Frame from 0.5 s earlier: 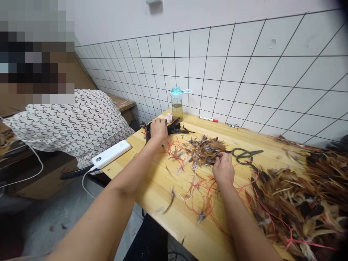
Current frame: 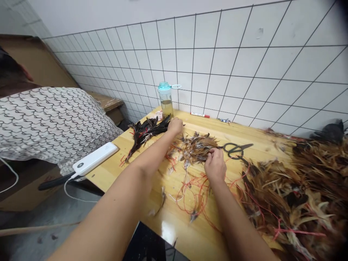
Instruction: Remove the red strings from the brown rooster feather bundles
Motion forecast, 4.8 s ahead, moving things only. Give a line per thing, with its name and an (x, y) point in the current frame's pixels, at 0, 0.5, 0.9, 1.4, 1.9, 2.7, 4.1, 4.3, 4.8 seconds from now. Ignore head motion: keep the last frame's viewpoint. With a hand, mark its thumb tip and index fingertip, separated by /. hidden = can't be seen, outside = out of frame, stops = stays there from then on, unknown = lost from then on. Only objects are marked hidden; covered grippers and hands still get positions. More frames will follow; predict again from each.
single dark green-black feather: hidden hidden (179, 143) (190, 146) (198, 141) hidden hidden hidden hidden
small pale brown feather: hidden hidden hidden hidden hidden (169, 162) (183, 158) stops
right hand: (211, 154)/(209, 152) (210, 154)/(209, 151) (193, 158)/(194, 154) (189, 160)/(187, 167) (189, 160)/(190, 159) (200, 156)/(199, 152) (180, 162)/(182, 166) stops

